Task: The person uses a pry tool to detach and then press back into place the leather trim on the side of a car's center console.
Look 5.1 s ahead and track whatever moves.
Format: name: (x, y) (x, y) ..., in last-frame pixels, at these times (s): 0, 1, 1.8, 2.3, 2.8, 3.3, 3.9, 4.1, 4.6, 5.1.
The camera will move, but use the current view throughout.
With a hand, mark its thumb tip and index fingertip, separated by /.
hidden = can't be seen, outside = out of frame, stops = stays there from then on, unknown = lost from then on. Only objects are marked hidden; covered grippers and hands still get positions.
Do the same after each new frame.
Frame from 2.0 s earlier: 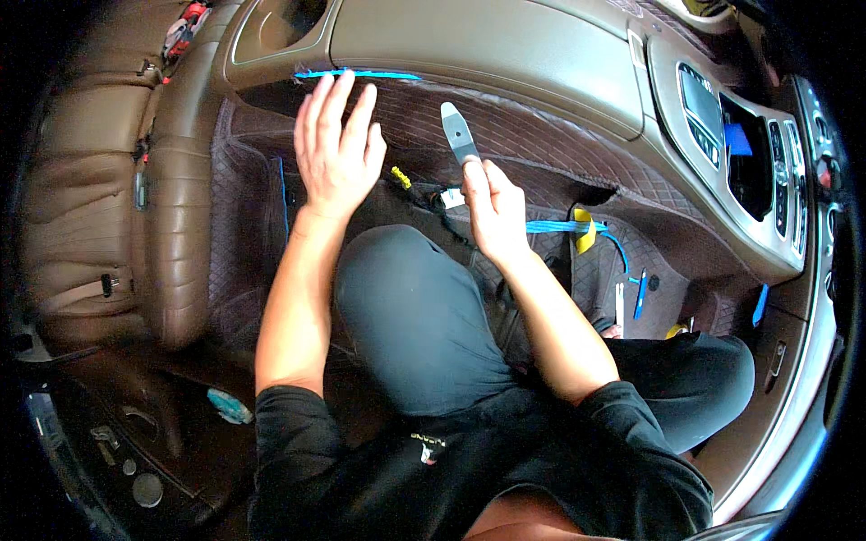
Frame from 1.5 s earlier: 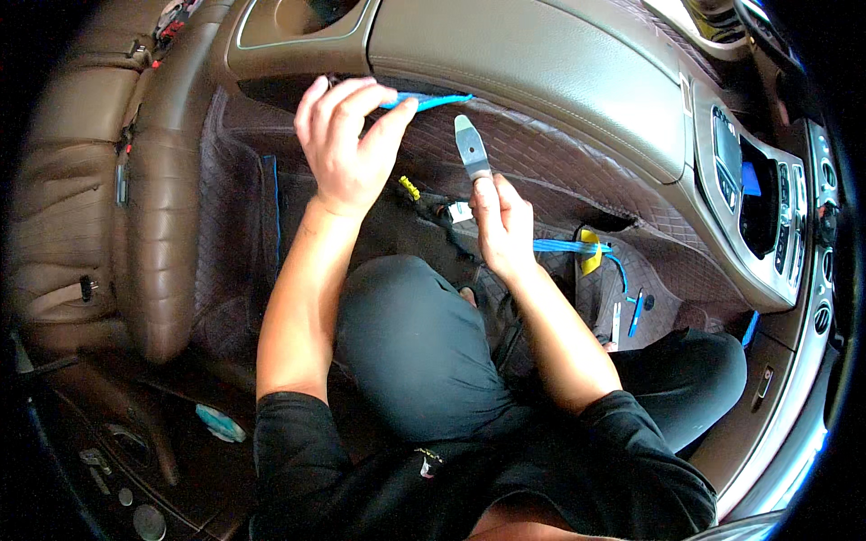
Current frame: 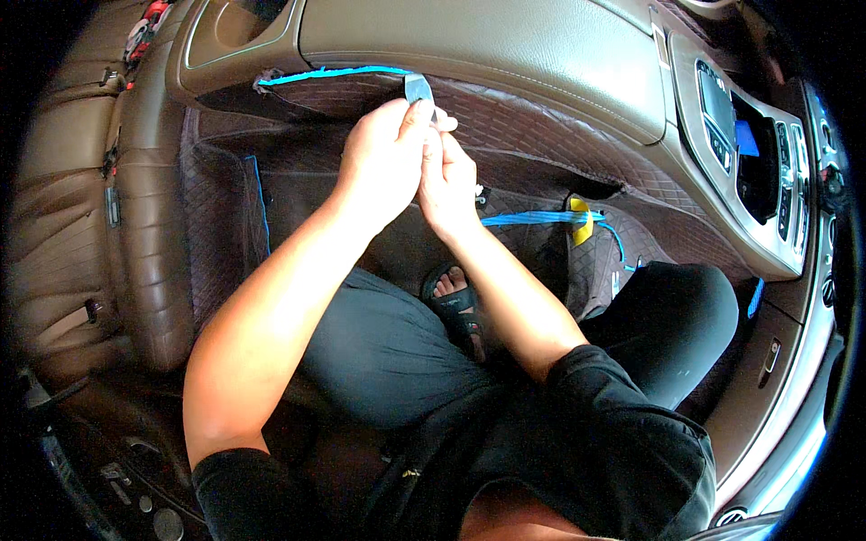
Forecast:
metal pry tool: (422, 103) (429, 104) (430, 107) (426, 95) (422, 88) (443, 117) (439, 100) (438, 102) (433, 88) (446, 100)
left hand: (423, 106)/(440, 123) (434, 114)/(446, 126) (437, 127)/(436, 128) (433, 111)/(438, 115) (428, 100)/(437, 112) (444, 108)/(443, 105) (445, 117)/(447, 112) (443, 116)/(445, 115) (441, 103)/(431, 106) (453, 113)/(437, 106)
right hand: (420, 136)/(411, 135) (429, 144)/(424, 153) (439, 140)/(438, 172) (433, 134)/(430, 164) (423, 125)/(412, 136) (450, 142)/(441, 180) (446, 140)/(436, 180) (444, 143)/(431, 181) (430, 124)/(423, 122) (451, 138)/(442, 167)

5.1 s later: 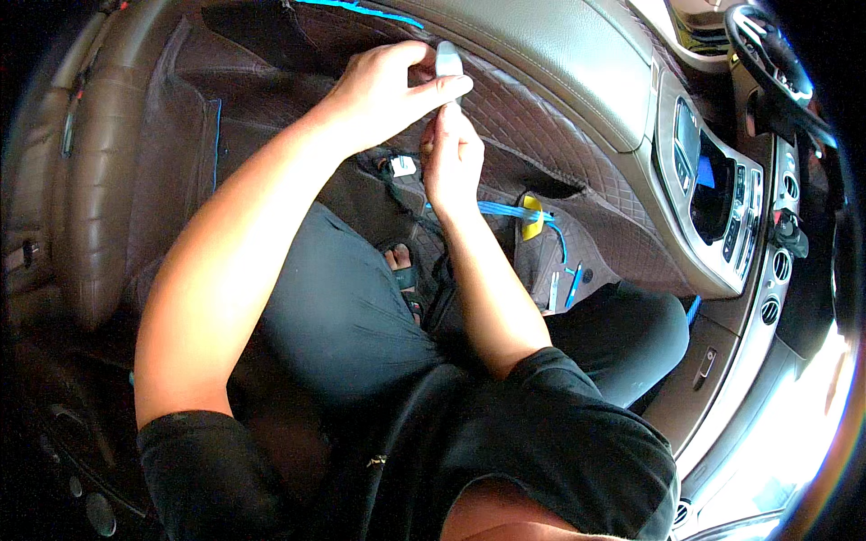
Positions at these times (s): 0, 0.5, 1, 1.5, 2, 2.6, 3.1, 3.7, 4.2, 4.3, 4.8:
metal pry tool: (451, 73) (457, 81) (457, 82) (457, 70) (474, 103) (466, 93) (464, 92) (464, 86) (456, 78) (457, 97) (412, 172)
left hand: (459, 85)/(440, 76) (455, 91)/(443, 74) (451, 88)/(442, 72) (455, 79)/(442, 69) (452, 61)/(433, 68) (460, 81)/(439, 71) (457, 86)/(437, 69) (458, 94)/(440, 73) (457, 83)/(435, 73) (452, 75)/(426, 67) (448, 48)/(403, 78)
right hand: (443, 110)/(424, 137) (450, 116)/(426, 142) (446, 114)/(422, 141) (439, 98)/(423, 98) (469, 116)/(445, 144) (459, 112)/(436, 139) (454, 108)/(428, 123) (460, 108)/(435, 138) (454, 98)/(448, 123) (453, 113)/(448, 140) (420, 186)/(406, 200)

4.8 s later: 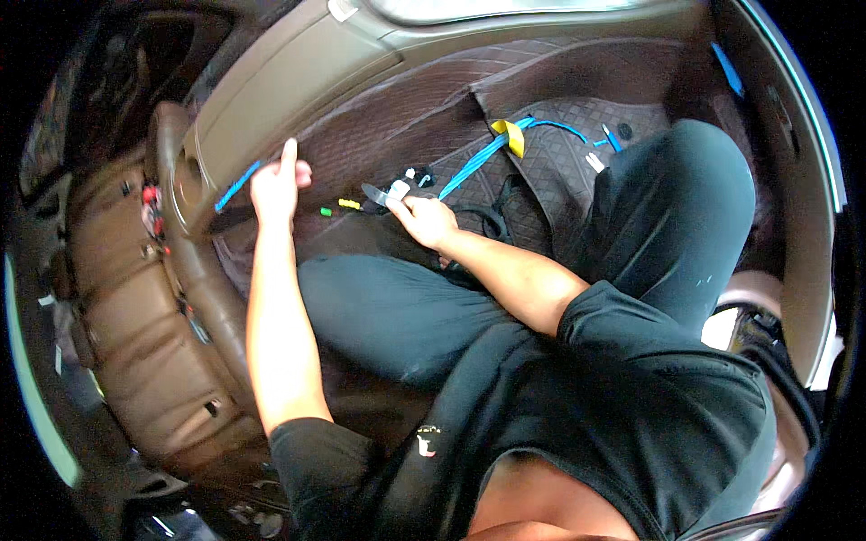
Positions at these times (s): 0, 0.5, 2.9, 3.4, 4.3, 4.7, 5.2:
metal pry tool: (383, 199) (396, 194) (282, 6) (272, 43) (283, 31) (265, 32) (277, 22)
left hand: (293, 143)/(304, 173) (372, 105)/(374, 101) (247, 309)/(222, 312) (248, 309)/(222, 314) (261, 315)/(233, 319) (250, 319)/(224, 323) (229, 299)/(208, 293)
right hand: (389, 203)/(405, 214) (405, 201)/(413, 210) (296, 19)/(290, 13) (274, 43)/(265, 37) (292, 35)/(279, 31) (276, 38)/(264, 35) (291, 36)/(276, 32)

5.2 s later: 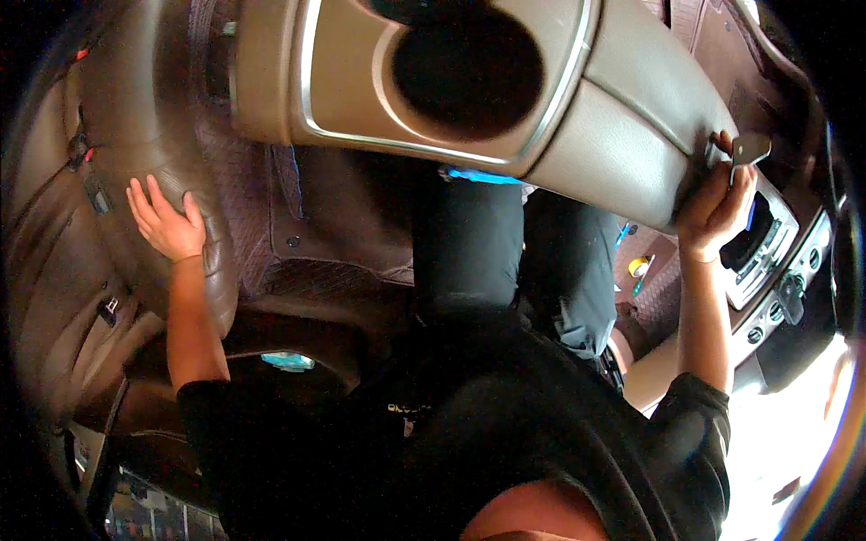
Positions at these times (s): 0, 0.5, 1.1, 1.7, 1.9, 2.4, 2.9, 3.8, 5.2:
metal pry tool: (741, 158) (738, 162) (737, 155) (739, 121) (750, 117) (765, 138) (767, 136) (764, 131) (554, 198)
quilted leather trim with blue edge: (480, 179) (480, 179) (480, 179) (480, 179) (504, 187) (502, 189) (498, 180) (516, 168) (516, 176)
left hand: (188, 185)/(151, 172) (196, 186)/(159, 175) (333, 162)/(314, 125) (425, 149)/(393, 110) (441, 147)/(427, 158) (472, 153)/(450, 161) (466, 140)/(441, 147) (481, 148)/(479, 155) (506, 157)/(453, 137)
right hand: (719, 162)/(729, 138) (720, 165)/(726, 147) (732, 165)/(743, 141) (726, 139)/(736, 113) (731, 140)/(742, 121) (741, 154)/(746, 130) (742, 153)/(743, 130) (741, 153)/(743, 127) (549, 225)/(527, 227)

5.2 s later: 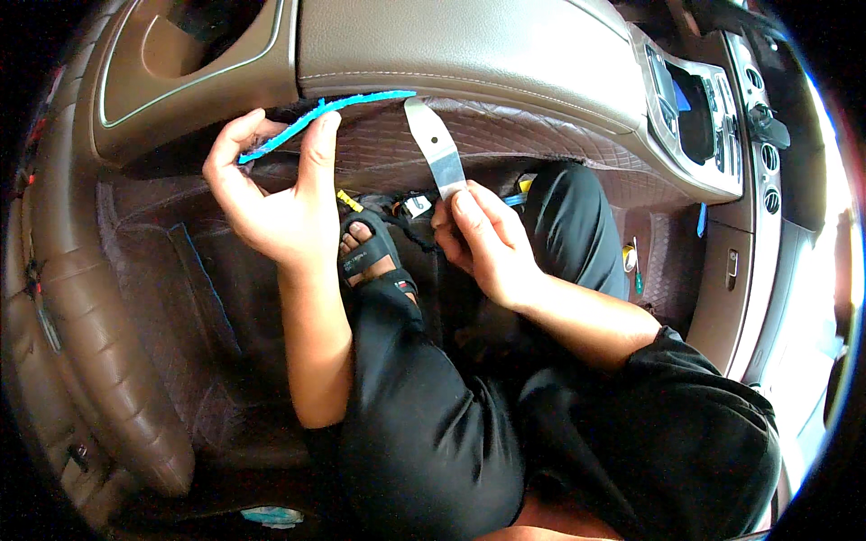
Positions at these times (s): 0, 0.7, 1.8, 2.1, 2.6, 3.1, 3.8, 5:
metal pry tool: (444, 162) (438, 161) (432, 166) (427, 158) (421, 153) (406, 141) (404, 127) (415, 135)
quilted leather trim with blue edge: (349, 124) (343, 130) (338, 120) (308, 117) stops
left hand: (331, 116)/(254, 111) (323, 125)/(273, 133) (299, 132)/(219, 141) (422, 163)/(396, 148) (423, 157)/(398, 136) (415, 155)/(400, 150) (405, 143)/(391, 136) (408, 144)/(393, 132)
right hand: (457, 197)/(438, 223) (447, 197)/(430, 228) (444, 197)/(428, 224) (438, 198)/(419, 228) (432, 193)/(411, 226) (416, 189)/(401, 213) (397, 180)/(369, 167) (400, 176)/(371, 173)

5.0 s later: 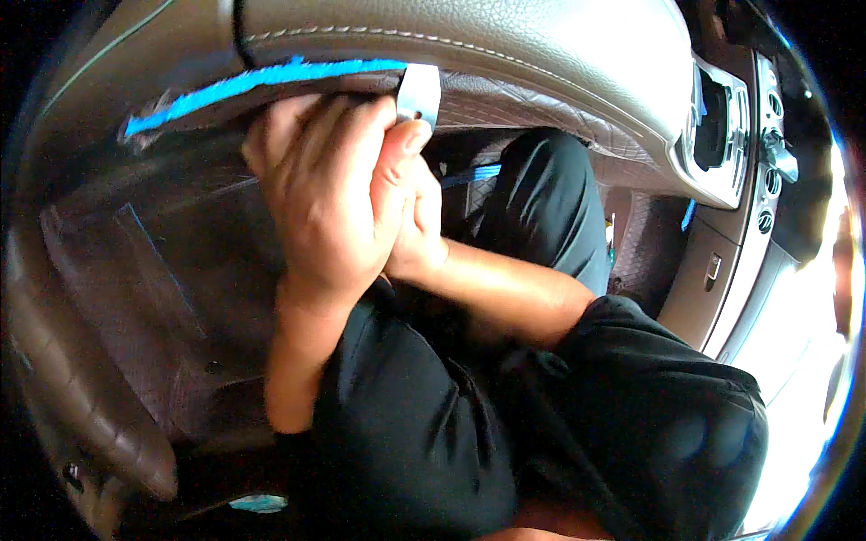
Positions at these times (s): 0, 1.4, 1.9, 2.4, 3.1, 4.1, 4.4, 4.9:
metal pry tool: (418, 111) (439, 126) (429, 125) (411, 94) (415, 124) (415, 129) (414, 130) (408, 113)
left hand: (412, 129)/(390, 109) (434, 146)/(412, 133) (414, 142)/(398, 125) (393, 130)/(381, 107) (418, 151)/(392, 128) (418, 151)/(387, 136) (409, 153)/(385, 132) (405, 154)/(382, 136)
right hand: (391, 162)/(352, 153) (433, 190)/(384, 181) (423, 176)/(383, 170) (384, 167)/(339, 163) (411, 176)/(371, 166) (412, 176)/(381, 178) (403, 173)/(373, 153) (388, 182)/(336, 190)

